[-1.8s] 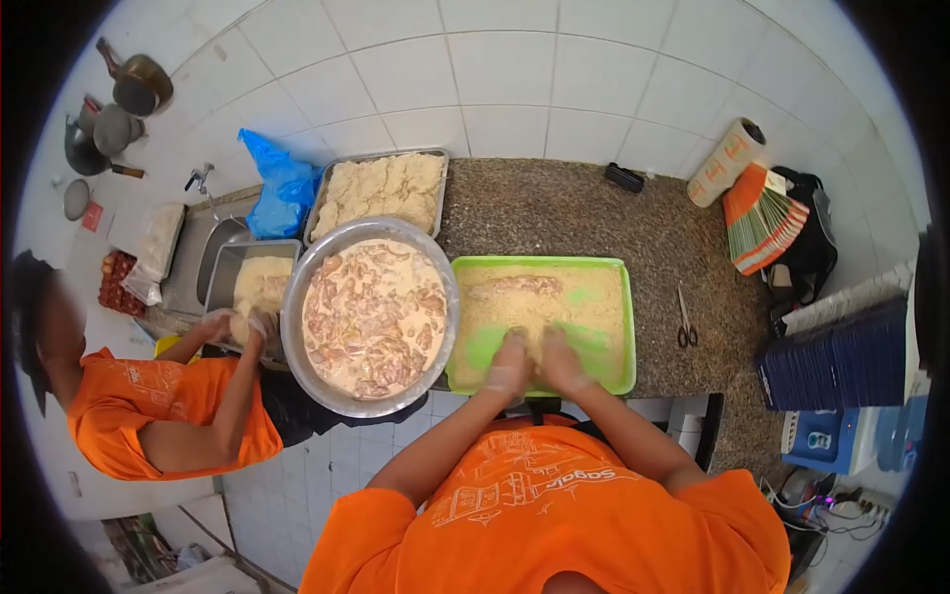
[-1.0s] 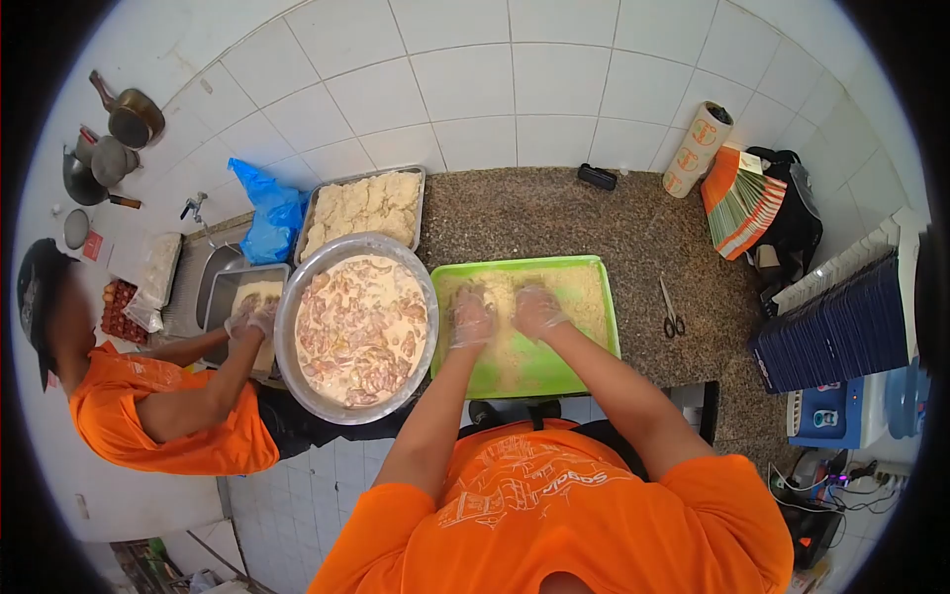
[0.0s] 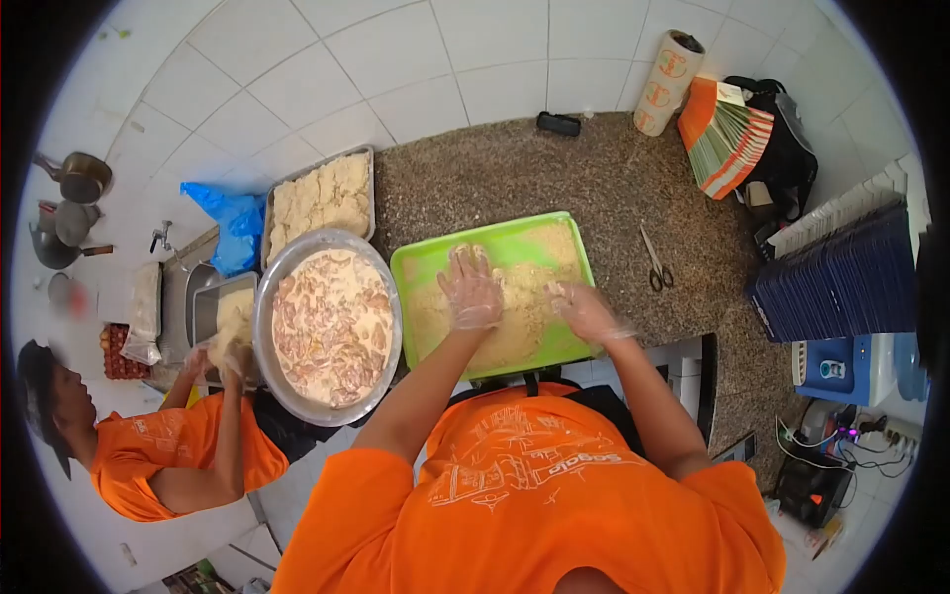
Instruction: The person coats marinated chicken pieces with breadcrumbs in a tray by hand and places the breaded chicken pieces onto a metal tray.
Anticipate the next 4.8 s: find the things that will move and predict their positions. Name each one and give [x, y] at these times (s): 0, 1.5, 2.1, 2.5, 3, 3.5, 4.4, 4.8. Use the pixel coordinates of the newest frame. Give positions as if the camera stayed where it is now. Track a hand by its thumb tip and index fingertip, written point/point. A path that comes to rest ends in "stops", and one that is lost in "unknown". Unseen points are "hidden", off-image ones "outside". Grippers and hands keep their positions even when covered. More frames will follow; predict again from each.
chicken piece: hidden [529, 257] [515, 233] [490, 269] [490, 269] [497, 283] [510, 308] [501, 284]
left hand: [499, 275]/[479, 247] [440, 312]/[441, 308] [483, 333]/[456, 297] [492, 335]/[478, 319] [482, 307]/[472, 289] [460, 270]/[445, 262] [488, 270]/[454, 248] [445, 305]/[421, 292]
right hand: [552, 301]/[551, 293] [511, 258]/[513, 249] [493, 255]/[501, 226] [501, 342]/[507, 304] [481, 311]/[480, 283] [530, 289]/[533, 274] [510, 317]/[523, 311] [487, 292]/[496, 279]

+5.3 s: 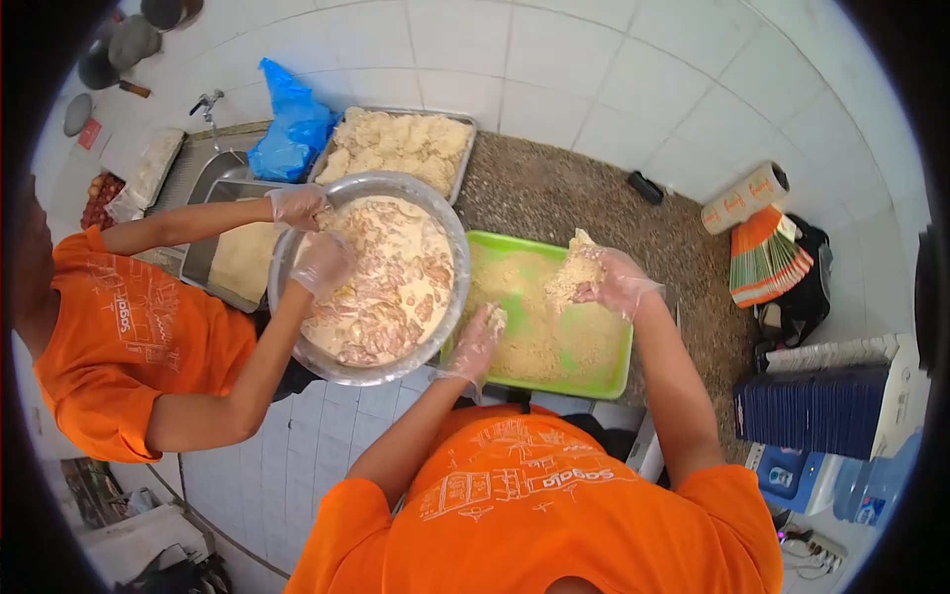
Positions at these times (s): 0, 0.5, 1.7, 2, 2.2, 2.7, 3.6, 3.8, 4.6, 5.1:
chicken piece: [573, 272] [391, 128] hidden hidden hidden hidden hidden hidden hidden hidden
chicken piece: hidden hidden hidden hidden [555, 301] [500, 254] [347, 138] hidden hidden hidden
chicken piece: hidden hidden hidden hidden hidden hidden hidden hidden [326, 256] [547, 302]
left hand: [496, 321]/[495, 304] [485, 332]/[497, 317] [505, 350]/[495, 315] [522, 336]/[514, 313] [526, 331]/[512, 312] [419, 320]/[414, 305] [315, 316]/[313, 310] [307, 281]/[296, 273] [319, 282]/[321, 277] [340, 287]/[331, 283]
right hand: [584, 246]/[571, 251] [385, 100]/[391, 110] [557, 360]/[571, 316] [555, 331]/[557, 328] [547, 300]/[548, 300] [495, 244]/[489, 242] [339, 118]/[341, 121] [347, 196]/[366, 196] [380, 238]/[383, 236] [552, 272]/[559, 271]

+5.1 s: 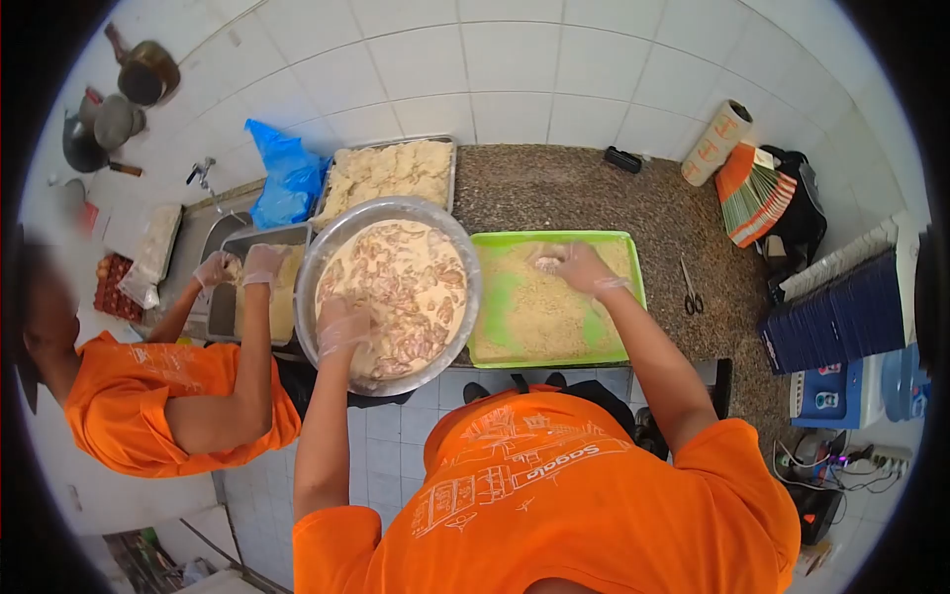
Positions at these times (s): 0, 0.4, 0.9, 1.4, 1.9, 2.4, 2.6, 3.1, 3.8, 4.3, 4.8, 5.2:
chicken piece: [549, 260] [590, 260] [590, 260] [590, 260] hidden hidden hidden [583, 270] [570, 283] [572, 287] stops
chicken piece: [364, 324] [465, 276] [528, 275] stops
left hand: [362, 305]/[354, 305] [455, 261]/[460, 260] [548, 335]/[541, 319] [555, 307]/[552, 302] [560, 283]/[553, 268] [599, 286]/[587, 254] [587, 288]/[576, 260] [525, 324]/[511, 295] [553, 336]/[544, 331] [565, 257]/[560, 240] [590, 265]/[582, 236] [577, 269]/[560, 239]
right hand: [554, 250]/[560, 249] [613, 283]/[622, 275] [559, 332]/[571, 306] [567, 308]/[571, 285] [601, 291]/[590, 281] [628, 301]/[624, 286] [583, 316]/[582, 299] [575, 284]/[578, 262] [564, 336]/[573, 307] [615, 294]/[618, 272] [623, 294]/[619, 288] [584, 307]/[592, 299]

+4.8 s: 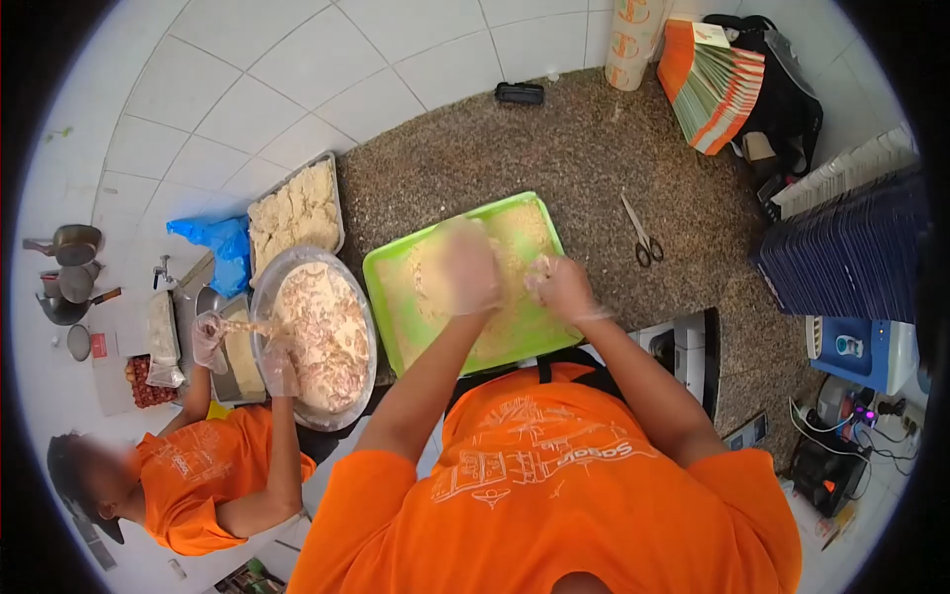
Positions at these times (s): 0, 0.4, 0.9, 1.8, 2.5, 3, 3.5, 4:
chicken piece: [485, 279] [488, 281] [491, 265] [323, 191] hidden hidden hidden hidden
left hand: [495, 245]/[474, 218] [474, 261]/[445, 234] [408, 324]/[412, 305] [299, 368]/[306, 347] [470, 325]/[454, 297] [437, 265]/[426, 253] [444, 257]/[426, 238] [466, 276]/[439, 251]
right hand: [535, 276]/[531, 268] [494, 302]/[504, 287] [486, 240]/[480, 242] [313, 201]/[305, 189] [474, 333]/[471, 288] [461, 282]/[468, 248] [499, 280]/[503, 253] [506, 320]/[512, 301]

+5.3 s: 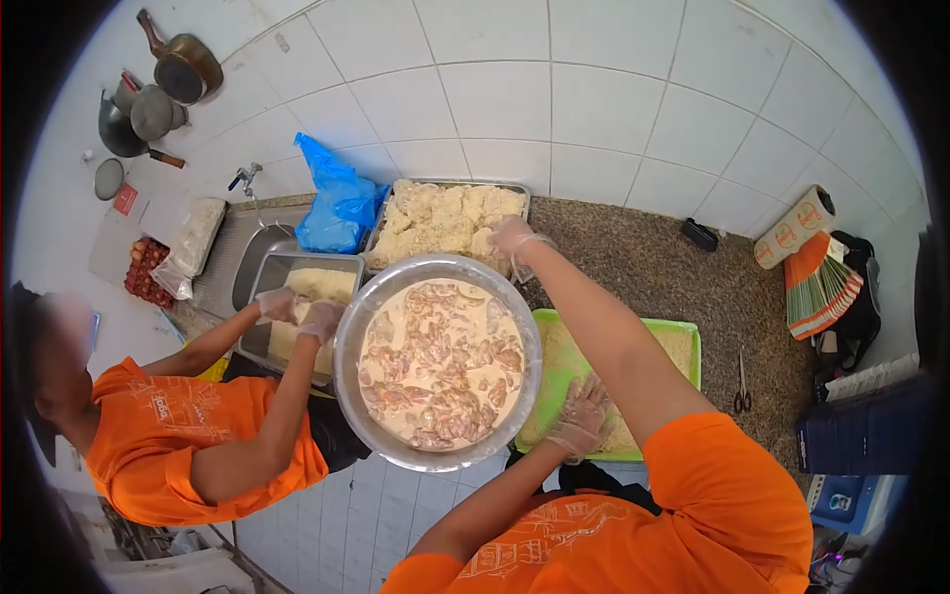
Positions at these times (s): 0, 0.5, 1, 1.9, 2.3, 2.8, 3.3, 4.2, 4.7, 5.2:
blue plastic bag of breadcrumbs: [335, 177] [335, 177] [335, 177] [335, 177] [338, 175] [360, 142] [642, 231] [661, 284] [658, 279] [661, 297]
left hand: [613, 423]/[613, 388] [628, 409]/[629, 371] [620, 385]/[610, 360] [552, 380]/[555, 374] [409, 393]/[419, 388] [406, 387]/[418, 380] [574, 374]/[572, 373] [612, 336]/[602, 331] [626, 271]/[610, 259] [618, 326]/[624, 319]
right hand: [481, 232]/[481, 235] [517, 234]/[524, 222] [646, 392]/[656, 363] [550, 239]/[543, 230] [350, 183]/[365, 159] [316, 80]/[318, 76] [664, 106]/[668, 125] [749, 287]/[742, 272] [629, 256]/[633, 250] [736, 247]/[734, 247]

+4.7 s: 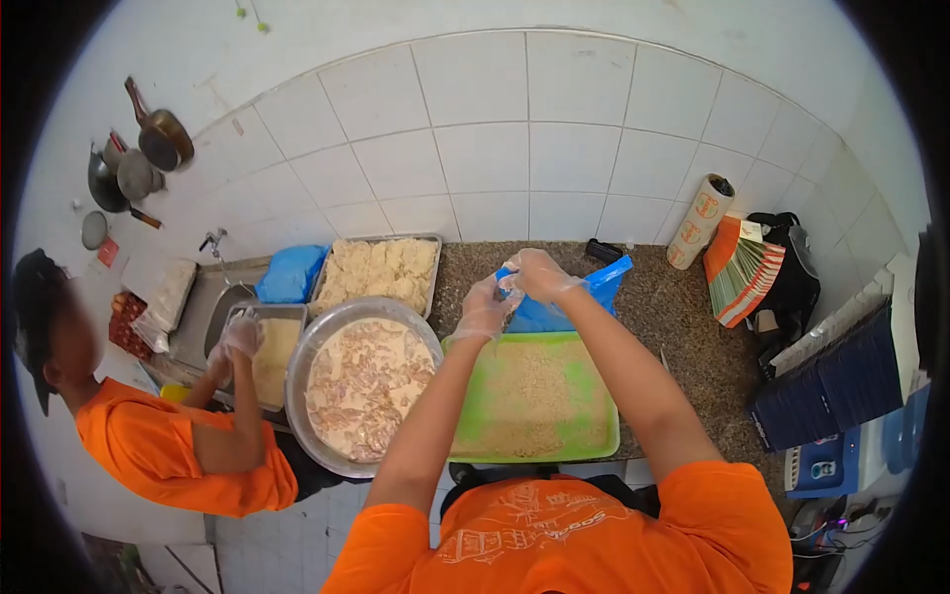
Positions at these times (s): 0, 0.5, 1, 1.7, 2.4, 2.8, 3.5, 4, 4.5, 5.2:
blue plastic bag of breadcrumbs: [561, 297] [563, 312] [570, 302] [584, 293] [589, 338] [567, 352] [531, 359] [524, 295] [504, 245] [461, 270]
left hand: [512, 290]/[499, 282] [504, 335]/[508, 328] [515, 298]/[514, 297] [608, 223]/[597, 220] [572, 305]/[550, 283] [590, 331]/[580, 326] [454, 352]/[449, 337] [448, 292]/[447, 279] [500, 312]/[497, 284] [322, 403]/[315, 397]
right hand: [505, 274]/[512, 270] [619, 249]/[619, 251] [692, 252]/[683, 260] [684, 251]/[673, 231] [630, 309]/[629, 305] [595, 383]/[597, 364] [597, 338]/[606, 335] [625, 297]/[632, 279] [522, 384]/[541, 352] [422, 363]/[431, 358]

